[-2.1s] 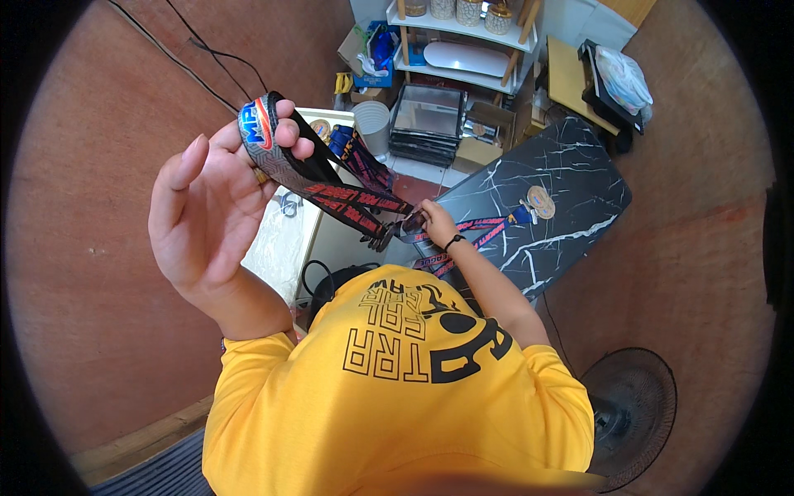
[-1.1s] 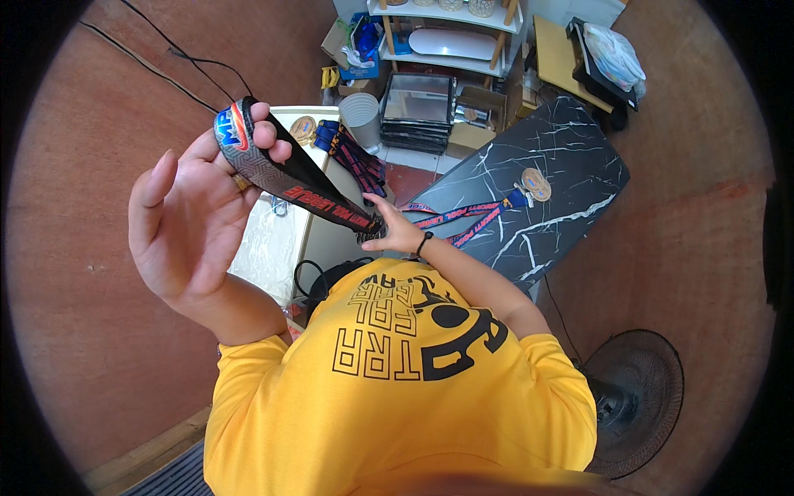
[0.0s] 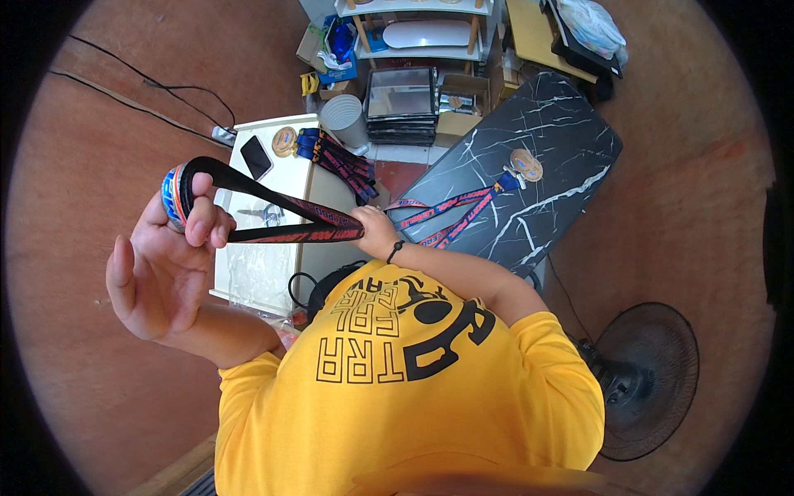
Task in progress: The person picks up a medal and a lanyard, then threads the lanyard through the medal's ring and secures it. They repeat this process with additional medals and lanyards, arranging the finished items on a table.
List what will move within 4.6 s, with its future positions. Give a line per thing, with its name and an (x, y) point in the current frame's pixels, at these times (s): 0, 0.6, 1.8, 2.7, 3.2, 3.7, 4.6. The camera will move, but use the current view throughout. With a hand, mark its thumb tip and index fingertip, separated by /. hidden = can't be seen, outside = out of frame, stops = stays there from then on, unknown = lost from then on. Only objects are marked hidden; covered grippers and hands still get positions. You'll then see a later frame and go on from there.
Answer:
bunch of medals on printed lanyards: (270, 217) (290, 211) (264, 209) (249, 210) (244, 214) (258, 219) (301, 197)
gold medal with printed lanyard: (464, 219) (460, 220) (507, 142) (456, 79) (242, 174) (202, 213) hidden
left hand: (108, 248)/(201, 173) (141, 213)/(216, 166) (170, 198)/(229, 160) (195, 172)/(240, 141) (193, 173)/(227, 145) (193, 173)/(245, 142) (158, 189)/(223, 143)
right hand: (345, 235)/(350, 222) (451, 224)/(448, 211) (487, 89)/(510, 110) outside (279, 189)/(209, 83) (261, 208)/(202, 124) (371, 233)/(365, 210)

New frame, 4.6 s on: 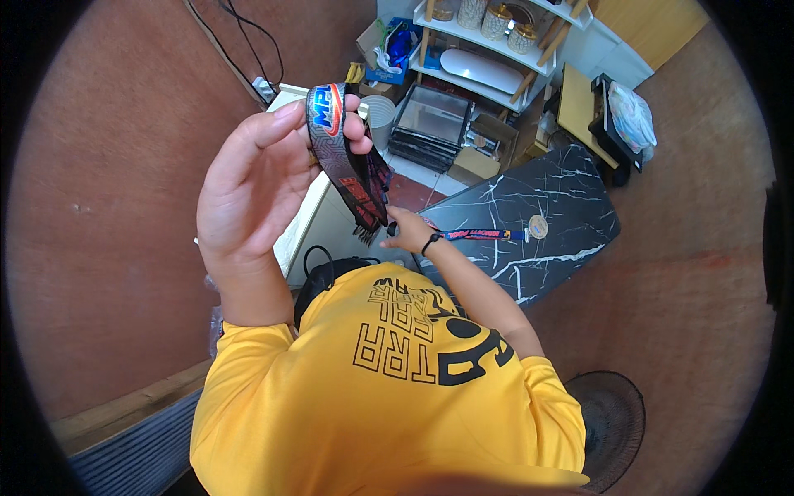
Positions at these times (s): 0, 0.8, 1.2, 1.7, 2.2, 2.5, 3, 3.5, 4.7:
bunch of medals on printed lanyards: (351, 180) (337, 184) (333, 184) (330, 184) (369, 184) (348, 177) (340, 182) (362, 183) (386, 190)
gold medal with printed lanyard: (474, 233) (474, 233) (474, 233) (474, 233) (476, 232) (469, 233) (484, 196) (546, 182) hidden
left hand: (267, 102)/(351, 95) (246, 109)/(331, 97) (242, 113)/(336, 100) (240, 114)/(340, 93) (231, 133)/(323, 108) (223, 134)/(311, 110) (283, 126)/(337, 122) (326, 107)/(379, 126) (380, 134)/(409, 157)
right hand: (384, 237)/(384, 213) (397, 236)/(387, 222) (369, 255)/(372, 203) (353, 243)/(365, 223) (423, 226)/(426, 219) (393, 241)/(395, 234) (476, 184)/(464, 172) (566, 175)/(575, 138) (395, 204)/(393, 146)

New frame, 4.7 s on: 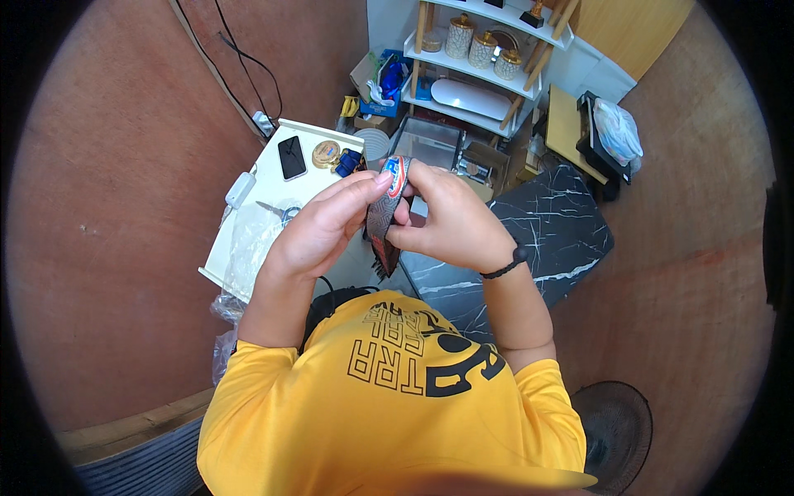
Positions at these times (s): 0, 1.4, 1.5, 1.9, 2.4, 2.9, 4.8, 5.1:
bunch of medals on printed lanyards: (385, 221) (393, 229) (388, 224) (372, 216) (367, 210) (366, 211) (411, 232) (378, 218)
left hand: (378, 170)/(404, 190) (410, 220)/(402, 213) (402, 208)/(395, 202) (393, 176)/(389, 175) (370, 151)/(390, 157) (369, 154)/(393, 159) (365, 178)/(409, 189) (371, 156)/(412, 168)
right hand: (393, 233)/(390, 181) (394, 251)/(377, 184) (389, 250)/(380, 190) (380, 288)/(387, 273) (386, 269)/(391, 266) (405, 262)/(404, 251) (404, 267)/(406, 239) (359, 272)/(383, 221)

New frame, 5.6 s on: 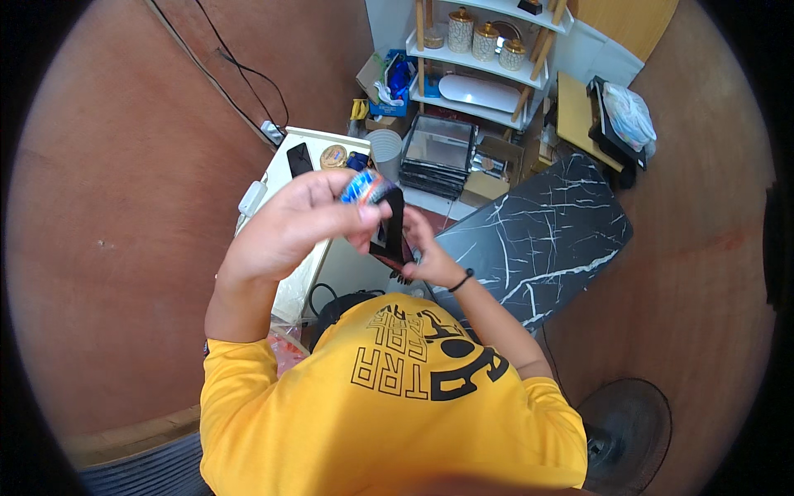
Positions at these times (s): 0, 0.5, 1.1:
bunch of medals on printed lanyards: (387, 229) (388, 249) (413, 294)
left hand: (372, 208)/(388, 207) (398, 263)/(400, 251) (428, 299)/(417, 304)
right hand: (391, 272)/(398, 206) (408, 262)/(394, 218) (449, 296)/(436, 262)

